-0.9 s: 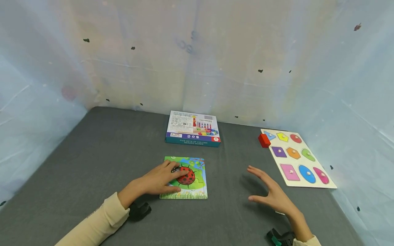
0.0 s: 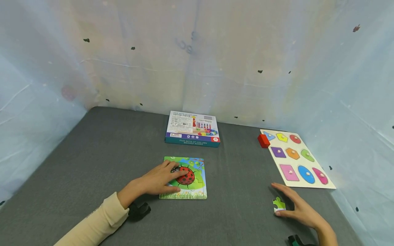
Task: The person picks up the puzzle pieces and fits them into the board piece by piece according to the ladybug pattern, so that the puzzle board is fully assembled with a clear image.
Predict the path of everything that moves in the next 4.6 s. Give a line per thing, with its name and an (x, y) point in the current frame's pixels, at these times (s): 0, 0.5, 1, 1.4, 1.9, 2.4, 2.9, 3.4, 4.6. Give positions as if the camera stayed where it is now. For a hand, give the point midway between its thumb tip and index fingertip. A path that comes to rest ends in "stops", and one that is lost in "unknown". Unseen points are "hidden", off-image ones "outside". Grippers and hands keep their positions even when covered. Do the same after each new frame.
green and white jigsaw piece: (280, 206) (280, 206) (279, 205) (278, 203) (269, 195) (235, 181) (203, 182) (200, 184) (198, 186)
right hand: (271, 198) (273, 204) (275, 204) (276, 202) (267, 194) (233, 182) (202, 184) (196, 188) (193, 188)

